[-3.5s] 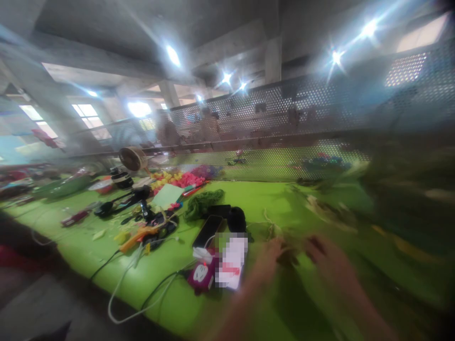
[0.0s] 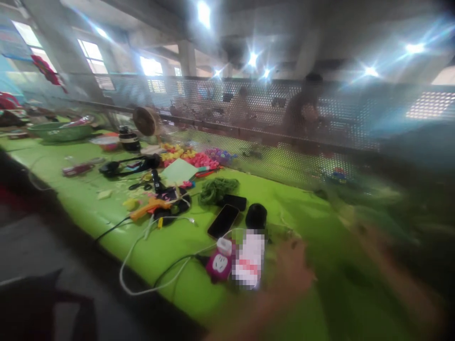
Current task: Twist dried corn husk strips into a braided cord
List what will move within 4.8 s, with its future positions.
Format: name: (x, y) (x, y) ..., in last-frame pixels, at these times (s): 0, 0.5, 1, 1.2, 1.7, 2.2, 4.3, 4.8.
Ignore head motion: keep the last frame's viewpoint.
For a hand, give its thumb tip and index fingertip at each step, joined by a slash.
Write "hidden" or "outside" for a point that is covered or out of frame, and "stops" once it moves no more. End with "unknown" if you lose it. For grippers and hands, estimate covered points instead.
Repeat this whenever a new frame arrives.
pale yellow corn husk bundle: hidden (355, 211) (353, 222) (347, 222) (342, 222) (349, 229) (312, 204) (318, 218)
greenish corn husk piece: hidden hidden hidden hidden hidden hidden (366, 261) (342, 251)
thin twisted husk cord: (284, 229) (289, 230) (295, 224) stops
left hand: (315, 265)/(311, 247) (324, 254)/(315, 237) unknown

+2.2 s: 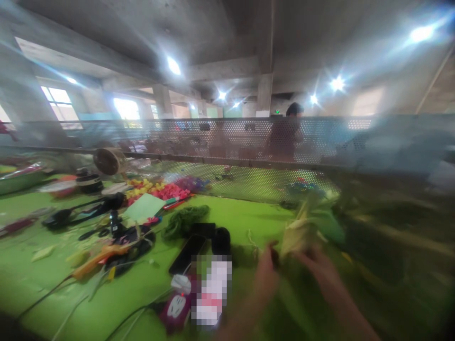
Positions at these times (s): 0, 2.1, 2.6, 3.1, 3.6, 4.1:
pale yellow corn husk bundle: (296, 236) (271, 218) (279, 230) (274, 229) stops
greenish corn husk piece: hidden (314, 265) (295, 259) stops
left hand: (290, 265)/(280, 244) (279, 222)/(275, 222) (291, 255)/(286, 239) (288, 244)/(286, 230) (286, 246)/(287, 246) (286, 250)/(285, 252)
right hand: (296, 249)/(296, 243) (311, 243)/(308, 242) (315, 228)/(317, 225) (309, 215)/(311, 216) (293, 249)/(293, 251) (293, 254)/(292, 254)

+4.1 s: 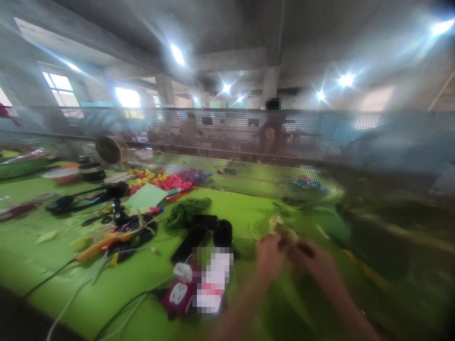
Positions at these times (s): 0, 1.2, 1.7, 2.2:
left hand: (288, 244)/(288, 246) (278, 230)/(280, 235) unknown
right hand: (296, 248)/(294, 248) (322, 241)/(323, 244) unknown

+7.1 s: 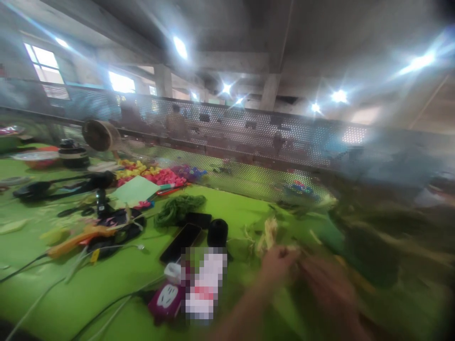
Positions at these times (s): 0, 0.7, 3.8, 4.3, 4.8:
left hand: (299, 254)/(292, 262) (303, 255)/(298, 261) (307, 261)/(297, 262) (309, 265)/(301, 265) (305, 262)/(295, 261)

